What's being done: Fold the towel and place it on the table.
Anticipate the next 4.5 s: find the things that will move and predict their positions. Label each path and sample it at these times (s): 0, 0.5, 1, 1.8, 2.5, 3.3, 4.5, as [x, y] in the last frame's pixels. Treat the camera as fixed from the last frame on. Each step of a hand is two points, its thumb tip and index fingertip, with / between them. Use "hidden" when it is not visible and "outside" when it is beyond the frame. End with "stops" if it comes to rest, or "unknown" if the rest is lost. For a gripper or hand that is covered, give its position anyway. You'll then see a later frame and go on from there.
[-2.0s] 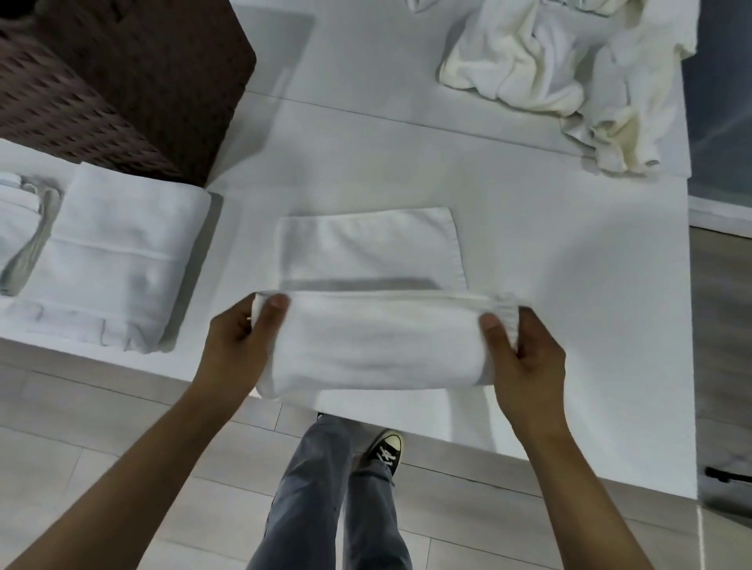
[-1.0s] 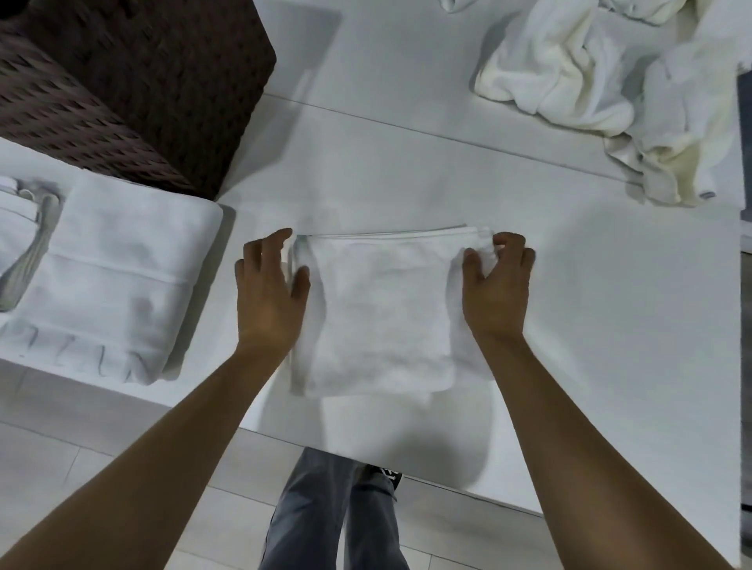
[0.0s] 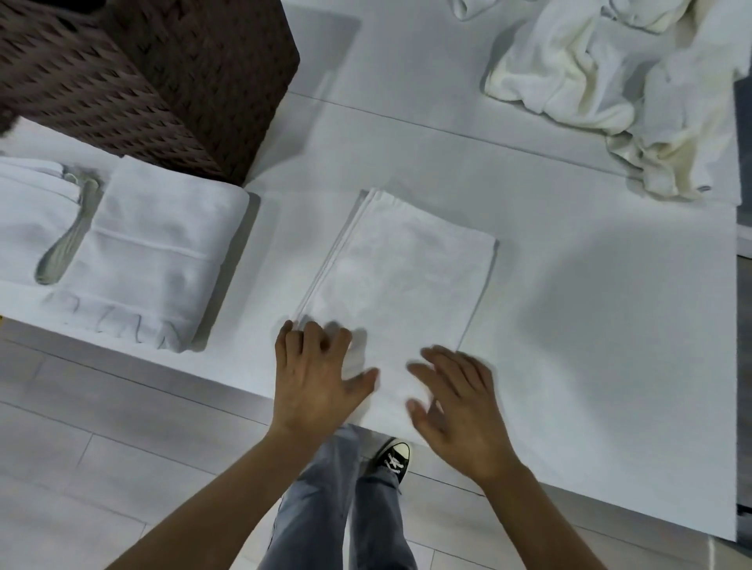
white towel: [394, 300] [403, 337] [404, 345] [409, 330] [386, 357] [53, 316] outside
left hand: [369, 371]/[338, 340] [342, 439]/[346, 374] [348, 360]/[337, 348] [362, 336]/[324, 316] [335, 376]/[298, 362] outside outside
right hand: [413, 396]/[415, 364] [430, 444]/[424, 405] [478, 360]/[473, 353] [473, 316]/[495, 320] [455, 350]/[457, 343] [131, 270]/[138, 259] outside

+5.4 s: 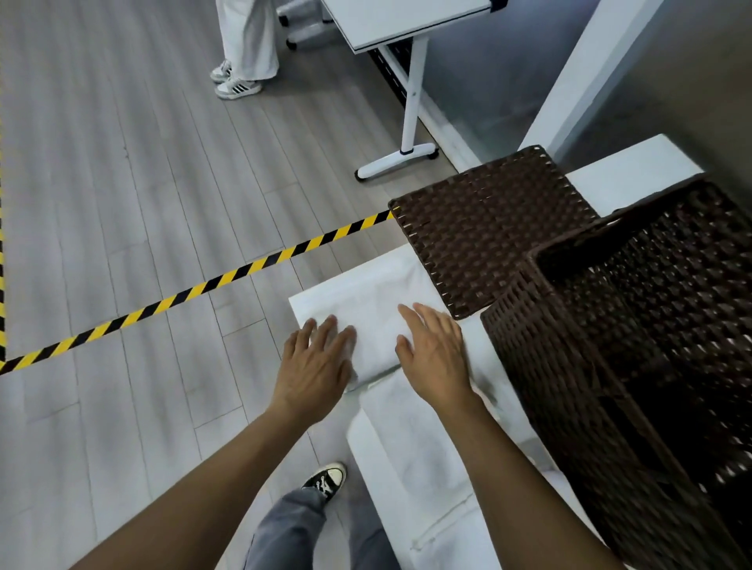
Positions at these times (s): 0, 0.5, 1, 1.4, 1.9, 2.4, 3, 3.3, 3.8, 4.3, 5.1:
left hand: [347, 361]/[342, 336] [365, 351]/[377, 326] [499, 511]/[530, 483] outside outside outside outside outside outside outside unknown
right hand: [403, 338]/[406, 309] [419, 350]/[431, 315] outside/[638, 546] outside outside outside outside outside outside outside outside

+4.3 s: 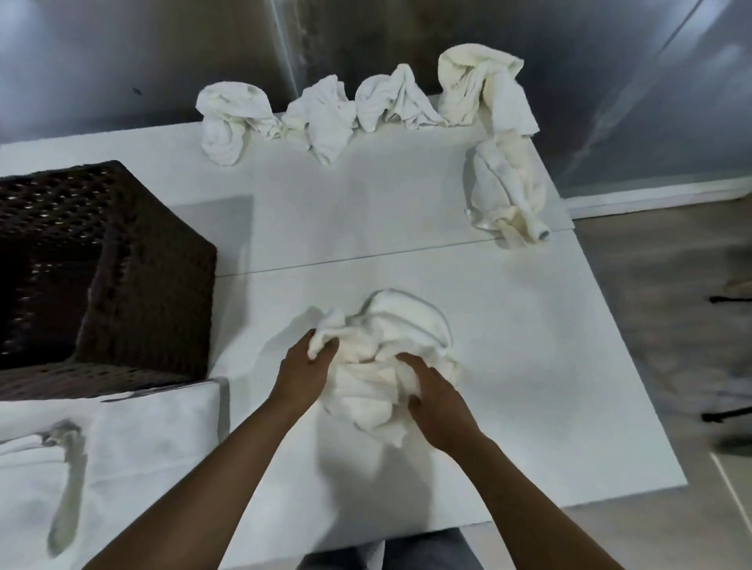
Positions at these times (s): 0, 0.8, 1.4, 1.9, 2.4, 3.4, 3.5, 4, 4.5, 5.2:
cream towel with label: [382, 358] [339, 401] [329, 338] [354, 419] [354, 442] [307, 232] [300, 154] outside outside outside
left hand: [334, 339]/[337, 339] [303, 365]/[320, 363] [226, 254]/[202, 198] [373, 519]/[360, 419] [300, 439]/[324, 469] [32, 24]/[71, 45] outside unknown
right hand: [414, 398]/[398, 355] [387, 359]/[377, 298] [424, 356]/[425, 371] [409, 313]/[419, 339] [396, 337]/[439, 312] outside outside unknown

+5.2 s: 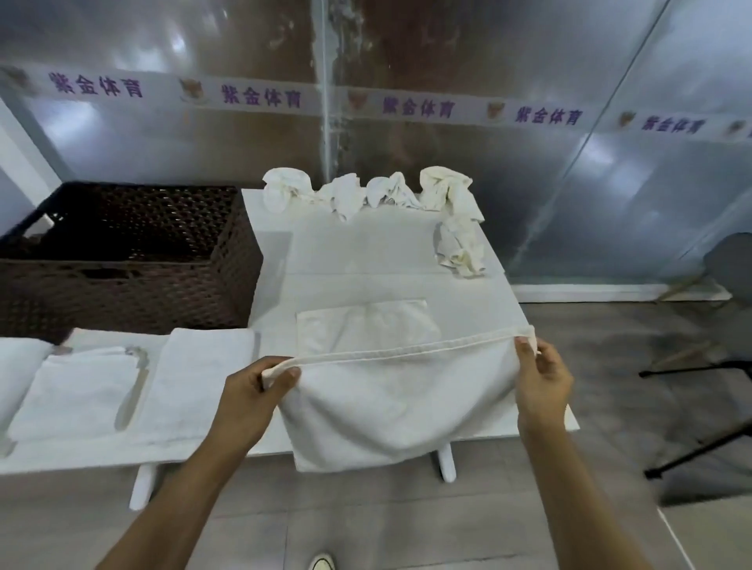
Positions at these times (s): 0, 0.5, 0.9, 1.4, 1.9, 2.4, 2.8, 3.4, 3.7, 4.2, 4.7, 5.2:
cream towel with label: [388, 382] [411, 409] [404, 377] [387, 365] [384, 371] [384, 371] [388, 378] [395, 370] [391, 358] [388, 357] [385, 356] [386, 370]
left hand: [296, 370]/[300, 367] [302, 388]/[305, 389] [304, 333]/[300, 335] [309, 305]/[306, 310] [328, 361]/[330, 346] [344, 481]/[341, 432] [310, 469]/[327, 430] [312, 398]/[316, 395] [306, 341]/[310, 339] [317, 307]/[314, 304] [375, 380]/[371, 363] [356, 363]/[361, 343]
right hand: [522, 338]/[516, 341] [526, 363]/[514, 369] [493, 313]/[489, 314] [451, 294]/[448, 297] [442, 343]/[437, 336] [445, 434]/[446, 404] [469, 451]/[452, 416] [480, 386]/[480, 389] [472, 337]/[471, 343] [453, 320]/[453, 322] [420, 351]/[416, 336] [415, 393]/[423, 374]

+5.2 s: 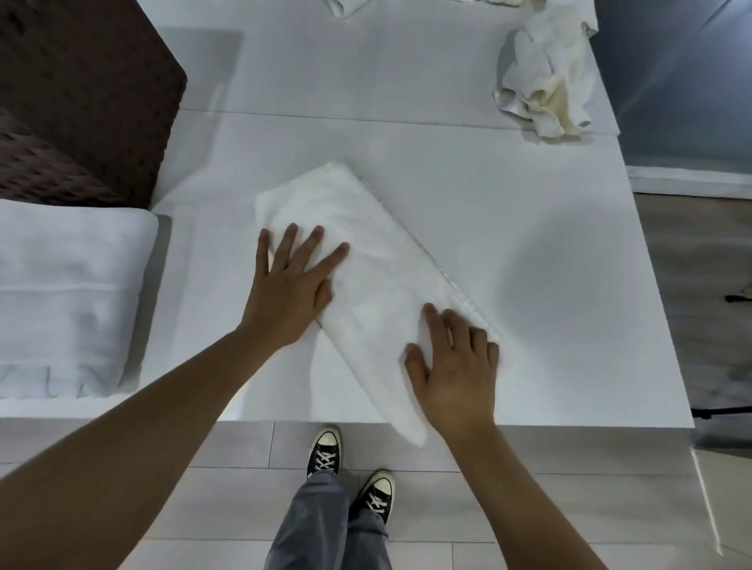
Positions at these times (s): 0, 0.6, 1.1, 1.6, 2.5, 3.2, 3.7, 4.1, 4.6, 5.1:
cream towel with label: [376, 294] [373, 321] [365, 331] [366, 310] [353, 372] [206, 391] outside outside outside outside
left hand: [323, 280]/[335, 246] [326, 453]/[350, 387] [300, 382]/[293, 406] [307, 304]/[294, 297] [292, 383]/[288, 382] outside outside outside outside outside
right hand: [417, 344]/[437, 311] [411, 385]/[415, 372] [448, 440]/[416, 388] [410, 336]/[407, 319] [398, 362]/[401, 383] [210, 385]/[217, 389] outside outside outside outside

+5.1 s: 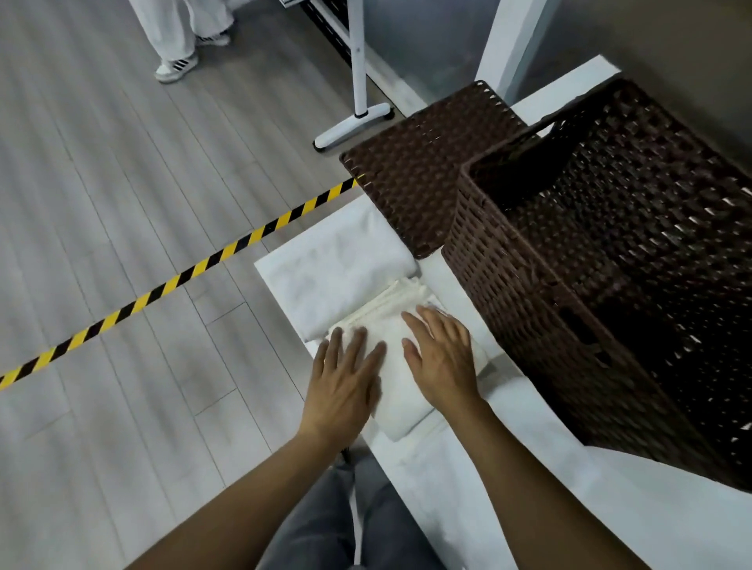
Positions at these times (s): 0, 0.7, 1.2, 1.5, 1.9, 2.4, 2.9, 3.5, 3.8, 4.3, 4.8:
cream towel with label: [397, 353] [395, 325] stops
left hand: [375, 381]/[377, 346] [380, 382]/[386, 353] [481, 464]/[511, 448] outside outside outside outside outside outside outside outside
right hand: [411, 338]/[410, 313] [421, 356]/[431, 323] [560, 503]/[586, 466] outside outside outside outside outside outside outside unknown

